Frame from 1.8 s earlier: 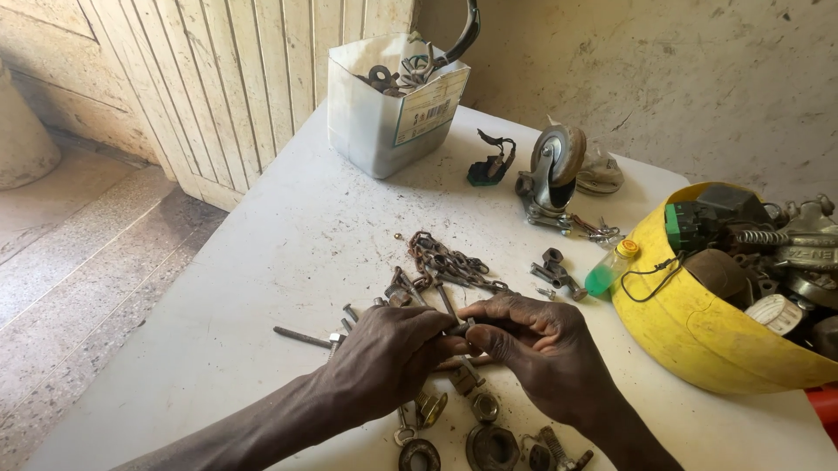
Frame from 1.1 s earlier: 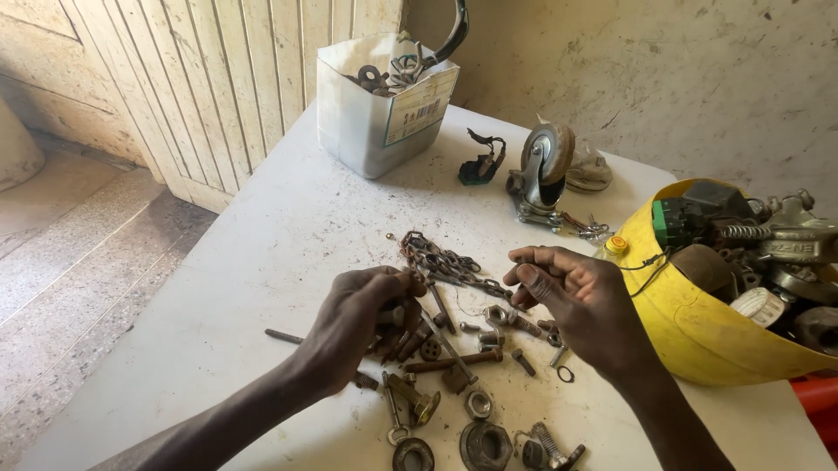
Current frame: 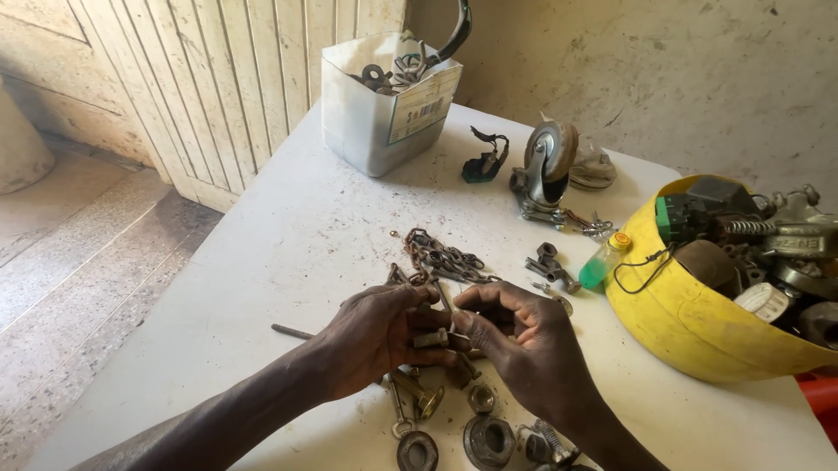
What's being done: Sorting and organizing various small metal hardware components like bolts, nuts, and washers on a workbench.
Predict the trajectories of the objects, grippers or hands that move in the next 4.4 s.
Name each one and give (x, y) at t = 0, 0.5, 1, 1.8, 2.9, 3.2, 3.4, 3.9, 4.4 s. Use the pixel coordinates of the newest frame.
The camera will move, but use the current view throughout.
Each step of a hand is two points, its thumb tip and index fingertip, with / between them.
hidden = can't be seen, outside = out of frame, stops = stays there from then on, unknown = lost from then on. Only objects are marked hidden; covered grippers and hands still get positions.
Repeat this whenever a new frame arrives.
left hand: (425, 290)/(445, 304) (431, 290)/(444, 308) (417, 165)/(423, 160) (385, 80)/(385, 84) (576, 336)/(584, 349) (602, 399)/(601, 386) (591, 379)/(589, 385) (582, 353)/(606, 346) (359, 40)/(370, 27)
right hand: (456, 318)/(451, 309) (437, 357)/(423, 324) (575, 322)/(551, 312) (600, 350)/(581, 368) (650, 343)/(578, 352) (656, 341)/(578, 346) (651, 343)/(577, 356) (594, 377)/(571, 353) (602, 354)/(587, 350)

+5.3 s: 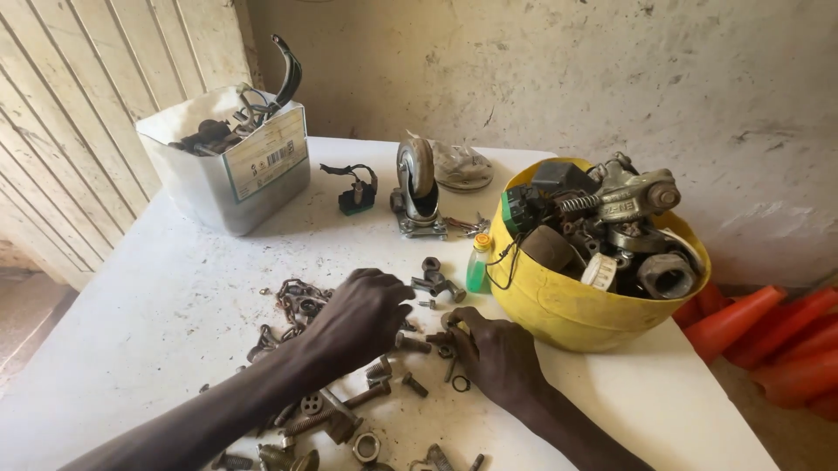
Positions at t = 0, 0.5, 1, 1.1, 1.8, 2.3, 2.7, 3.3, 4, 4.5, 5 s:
flat metal washer: (449, 321) (449, 321) (449, 321) (449, 321) (460, 339) (436, 352) (403, 368) (258, 415) (254, 417) hidden hidden
small silver bolt: (428, 304) hidden hidden hidden hidden hidden (295, 384) hidden hidden hidden hidden
slim silver bolt: (450, 369) (450, 369) (450, 369) (450, 369) (450, 369) (450, 369) (450, 369) (450, 369) (450, 369) (437, 372) (424, 357)
left hand: (408, 308)/(392, 326) (424, 303)/(426, 319) (294, 327)/(306, 339) (269, 328)/(288, 336) (267, 342)/(287, 349) (290, 354)/(292, 377) (287, 355)/(314, 371) (266, 341)/(319, 357) (291, 367)/(310, 365) (250, 320)/(257, 347) (132, 115)/(127, 122)
right hand: (452, 330)/(458, 316) (470, 313)/(465, 319) (482, 294)/(485, 330) (471, 311)/(474, 325) (462, 344)/(470, 334) (463, 356)/(479, 362) (403, 339)/(412, 369) (296, 349)/(291, 340) (435, 311)/(420, 307) (429, 351)/(426, 323) (437, 312)/(437, 307)

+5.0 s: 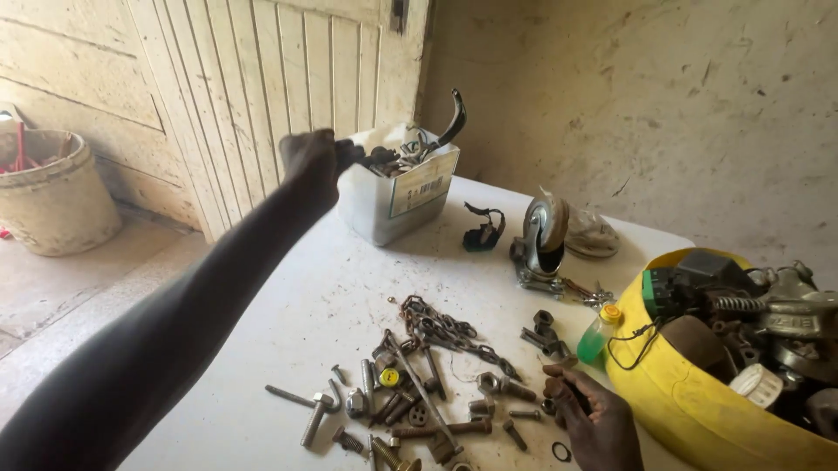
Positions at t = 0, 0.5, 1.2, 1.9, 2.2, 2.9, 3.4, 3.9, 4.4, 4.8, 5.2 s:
short rusty bolt: hidden hidden (479, 402) (465, 398) (462, 398) (463, 397) hidden hidden hidden hidden hidden
left hand: (344, 142)/(338, 146) (403, 135)/(404, 153) (489, 427)/(482, 413) (452, 396)/(455, 397) (451, 396)/(453, 405) (455, 406)/(457, 394) (455, 406)/(456, 398) (454, 404)/(456, 392) (456, 406)/(462, 395) (452, 401)/(455, 390) (457, 407)/(457, 391)
right hand: (549, 375)/(545, 368) (566, 373)/(556, 367) (482, 367)/(480, 393) (461, 412)/(458, 392) (460, 411)/(456, 391) (461, 405)/(458, 387) (463, 396)/(454, 412) (461, 404)/(456, 393) (462, 407)/(457, 395) (460, 415)/(460, 397) (463, 393)/(447, 405)

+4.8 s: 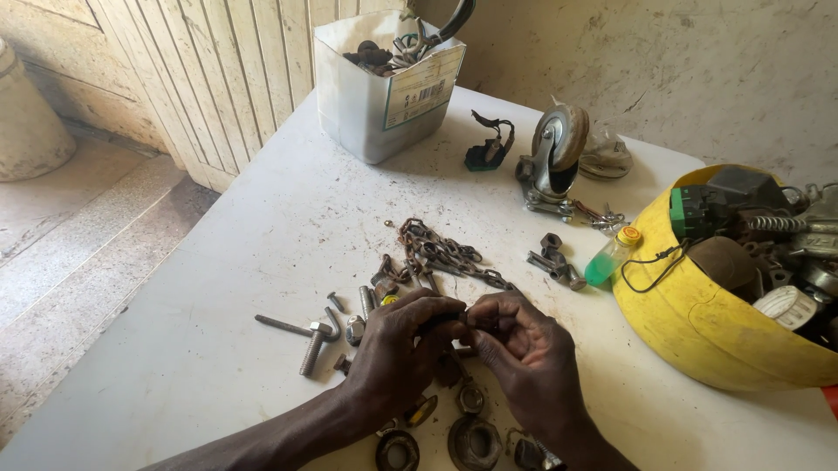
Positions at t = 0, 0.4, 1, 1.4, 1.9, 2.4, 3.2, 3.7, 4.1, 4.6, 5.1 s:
left hand: (461, 321)/(463, 310) (467, 327)/(467, 311) (465, 325)/(465, 310) (465, 324)/(472, 308) (657, 155)/(671, 140) (665, 91)/(673, 100) (605, 213)/(612, 194) (582, 197)/(561, 207) (582, 171)/(555, 174) (565, 170)/(566, 165) (588, 147)/(559, 177)
right hand: (469, 335)/(469, 317) (473, 313)/(455, 325) (472, 322)/(463, 316) (478, 314)/(463, 309) (678, 137)/(674, 141) (675, 113)/(658, 98) (599, 214)/(598, 187) (597, 196)/(598, 174) (603, 146)/(586, 164) (582, 160)/(577, 147) (561, 181)/(589, 150)

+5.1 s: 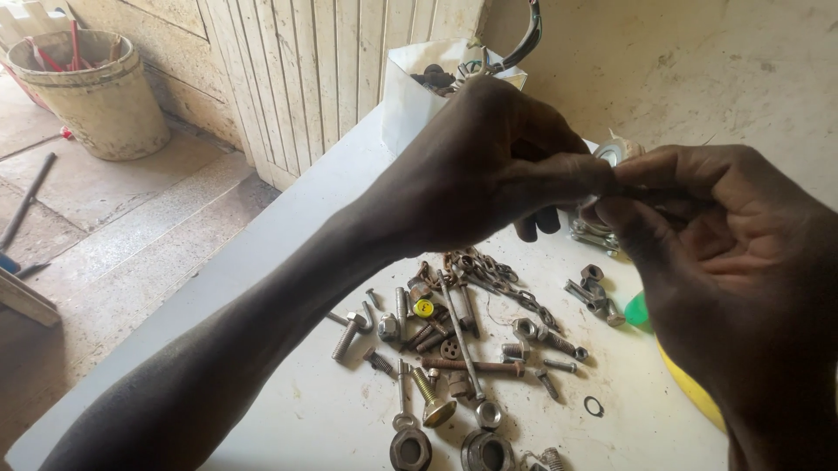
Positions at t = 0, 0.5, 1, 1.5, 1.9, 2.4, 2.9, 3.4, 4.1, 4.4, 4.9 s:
short rusty bolt: hidden hidden (609, 184) (617, 178) (623, 178) (630, 178) (624, 181) stops
left hand: (617, 177)/(591, 203) (605, 151)/(615, 157) (616, 128)/(572, 200) (625, 138)/(584, 203) (611, 172)/(642, 179) (634, 180)/(638, 172) (633, 171)/(639, 138) (630, 162)/(636, 174) (619, 167)/(637, 182) (625, 141)/(603, 192) (631, 140)/(582, 223)
right hand: (594, 208)/(626, 182) (610, 181)/(630, 155) (617, 193)/(631, 163) (624, 181)/(634, 166) (641, 178)/(630, 164) (631, 184)/(644, 165) (629, 177)/(641, 165) (640, 174)/(655, 166) (650, 176)/(658, 159) (630, 190)/(662, 164) (619, 191)/(652, 174)

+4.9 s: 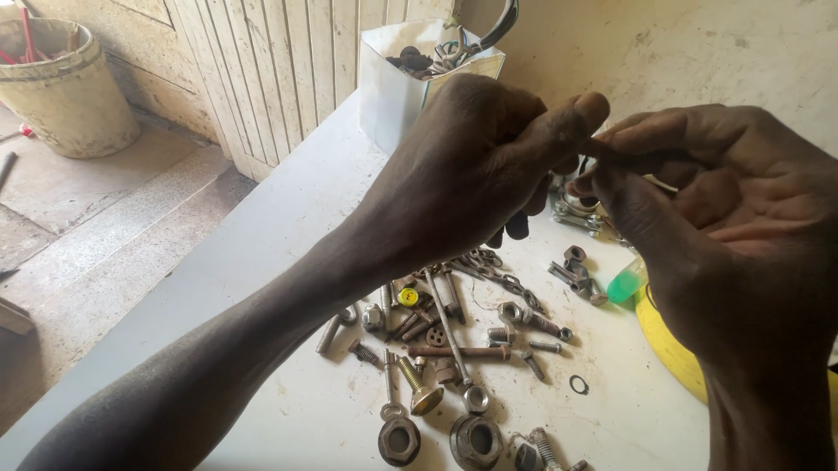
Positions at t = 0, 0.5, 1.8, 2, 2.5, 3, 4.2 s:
left hand: (602, 108)/(557, 199) (596, 107)/(558, 197) (598, 107)/(557, 188) (603, 109)/(555, 187) (611, 110)/(554, 184) (615, 110)/(553, 187) (605, 101)/(561, 181)
right hand: (595, 165)/(626, 146) (583, 166)/(630, 107) (590, 153)/(618, 132) (613, 145)/(612, 116) (598, 139)/(598, 128) (582, 159)/(618, 132) (587, 154)/(619, 122)

